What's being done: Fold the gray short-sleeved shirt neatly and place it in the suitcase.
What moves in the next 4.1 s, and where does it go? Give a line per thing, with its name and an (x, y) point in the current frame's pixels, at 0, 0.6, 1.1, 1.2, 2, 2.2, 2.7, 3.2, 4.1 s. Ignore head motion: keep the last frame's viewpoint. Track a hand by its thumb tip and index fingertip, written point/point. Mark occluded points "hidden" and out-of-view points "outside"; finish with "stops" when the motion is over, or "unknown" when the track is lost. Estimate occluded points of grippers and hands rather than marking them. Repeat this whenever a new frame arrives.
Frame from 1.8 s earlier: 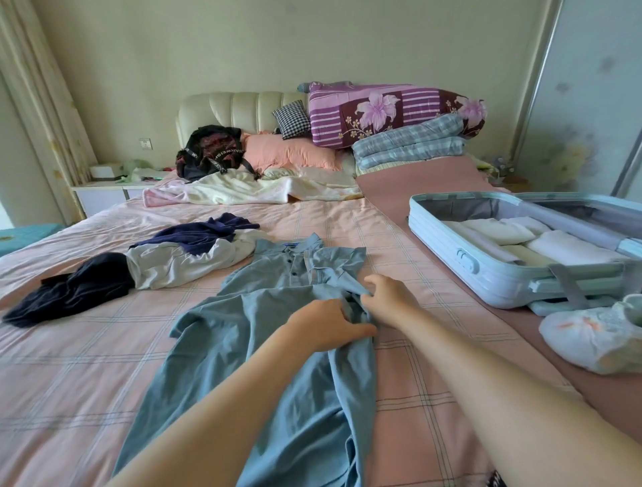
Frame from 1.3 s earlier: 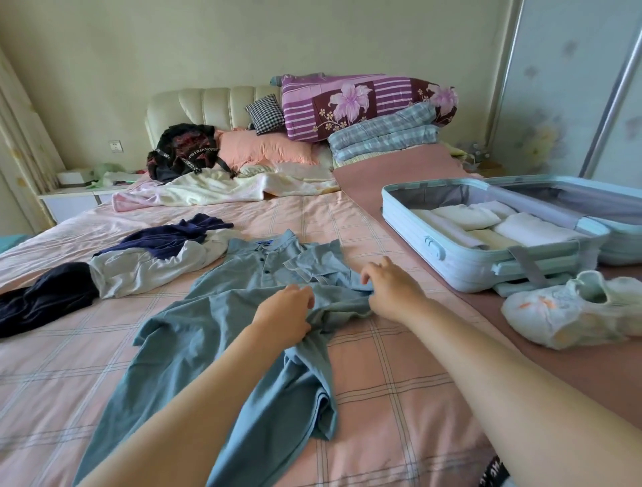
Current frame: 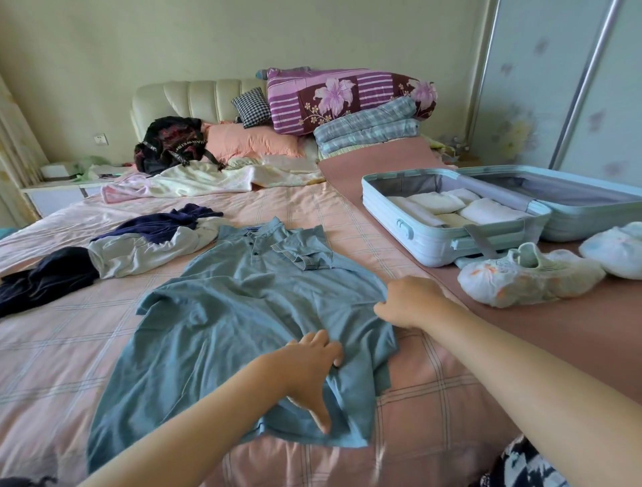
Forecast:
gray-blue short-sleeved polo shirt: (266, 321) (271, 328) (269, 338) (268, 339) (243, 330) (240, 348) (277, 299) (303, 282) (272, 275)
left hand: (327, 430)/(339, 362) (302, 419)/(319, 409) (270, 444)/(285, 395) (249, 461)/(267, 396) (169, 409)/(176, 406) (204, 333)/(213, 327) (277, 266)/(282, 255) (313, 246)/(315, 234) (252, 232)/(246, 221)
right hand: (379, 304)/(392, 301) (426, 344)/(423, 326) (353, 454)/(341, 392) (319, 458)/(311, 397) (194, 401)/(203, 396) (227, 315)/(223, 321) (305, 267)/(297, 249) (356, 231)/(360, 232) (302, 231)/(291, 229)

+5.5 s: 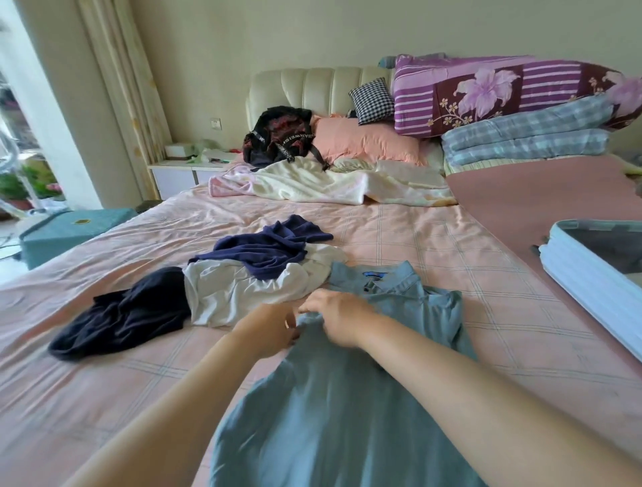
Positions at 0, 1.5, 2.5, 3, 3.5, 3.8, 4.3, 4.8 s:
gray-blue short-sleeved polo shirt: (351, 377) (330, 382) (372, 398) (363, 377) (356, 373) (358, 379) (367, 425) outside
left hand: (300, 329)/(290, 326) (280, 302)/(291, 294) (353, 331)/(369, 348) (357, 295)/(348, 292) (338, 290)/(346, 284) (388, 332)/(387, 305) (382, 376)/(397, 366) (403, 439)/(435, 414)
right hand: (328, 316)/(298, 310) (278, 328)/(290, 298) (401, 382)/(393, 370) (435, 294)/(432, 281) (418, 283)/(418, 274) (400, 310)/(390, 308) (418, 373)/(410, 362) outside/(436, 428)

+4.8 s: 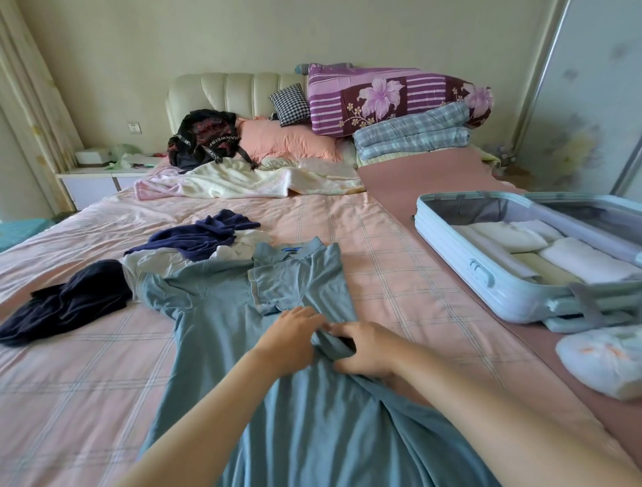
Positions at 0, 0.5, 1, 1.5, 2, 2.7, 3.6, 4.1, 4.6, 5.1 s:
gray-blue short-sleeved polo shirt: (296, 380) (285, 383) (275, 410) (271, 446) (278, 470) (280, 442) (239, 369) (236, 347) (286, 337) (296, 332)
left hand: (305, 341)/(326, 324) (363, 385)/(373, 381) (313, 425)/(335, 412) outside outside (259, 436)/(269, 429) (127, 313)/(127, 312) (173, 268)/(174, 271) (259, 299)/(253, 275) (274, 286)/(258, 258)
right hand: (334, 366)/(326, 330) (400, 429)/(395, 403) outside outside outside (328, 437)/(312, 428) (174, 312)/(170, 309) (177, 277)/(188, 284) (292, 273)/(292, 263) (316, 291)/(301, 299)

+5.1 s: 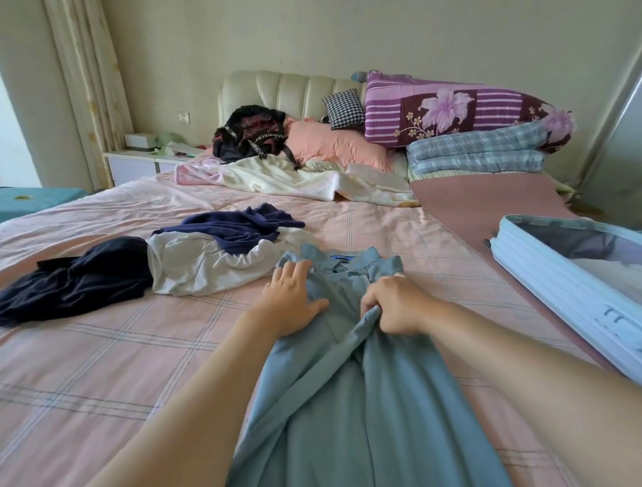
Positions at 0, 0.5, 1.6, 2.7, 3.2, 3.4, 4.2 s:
gray-blue short-sleeved polo shirt: (351, 367) (348, 347) (348, 352) outside outside outside outside
left hand: (327, 299)/(311, 260) (289, 275)/(303, 248) (318, 282)/(315, 269) outside outside outside outside
right hand: (385, 315)/(362, 323) (355, 275)/(359, 275) (352, 312)/(345, 309) outside outside outside outside

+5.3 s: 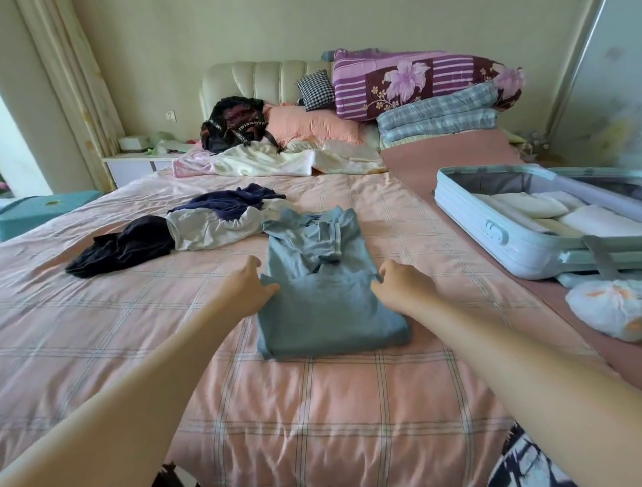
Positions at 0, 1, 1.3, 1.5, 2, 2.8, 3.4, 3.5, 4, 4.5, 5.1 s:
gray-blue short-sleeved polo shirt: (323, 286) (317, 274) (315, 275) (315, 279) (318, 273) (323, 270) (324, 279) (324, 279) (320, 267) (327, 285) (325, 287)
left hand: (275, 285)/(258, 267) (282, 329)/(260, 334) (257, 337)/(251, 334) (277, 334)/(266, 302) (273, 330)/(289, 310) (262, 235)/(258, 225) (314, 282)/(294, 264) (316, 282)/(292, 260) (303, 302)/(308, 298) (299, 274)/(298, 264) (323, 320)/(321, 272)
right hand: (375, 280)/(384, 279) (332, 335)/(315, 303) (373, 330)/(321, 296) (374, 336)/(325, 297) (398, 318)/(361, 293) (374, 232)/(373, 225) (338, 280)/(350, 257) (340, 281)/(350, 255) (376, 299)/(346, 293) (380, 274)/(384, 273) (360, 294)/(344, 276)

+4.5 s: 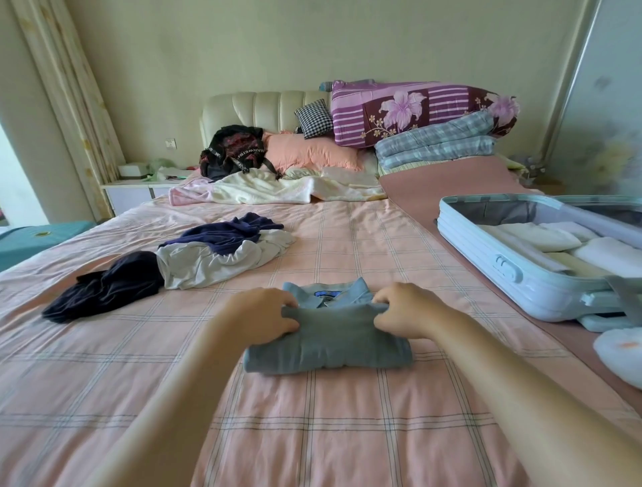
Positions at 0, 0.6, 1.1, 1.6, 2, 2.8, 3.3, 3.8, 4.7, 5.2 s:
gray-blue short-sleeved polo shirt: (328, 333) (326, 334) (328, 338) (332, 324) (324, 316) (327, 315) (320, 314) (327, 334) (336, 378) (341, 382)
left hand: (297, 322)/(296, 308) (323, 376)/(320, 318) (273, 352)/(279, 351) (316, 319)/(322, 309) (295, 289)/(287, 291) (319, 343)/(316, 289) (286, 301)/(278, 285) (290, 361)/(298, 324) (321, 382)/(320, 361) (324, 399)/(339, 354)
right hand: (386, 321)/(391, 320) (364, 341)/(346, 320) (386, 336)/(402, 337) (370, 312)/(354, 284) (365, 287)/(367, 289) (344, 335)/(335, 290) (353, 291)/(351, 281) (380, 329)/(362, 311) (377, 369)/(350, 335) (373, 380)/(372, 374)

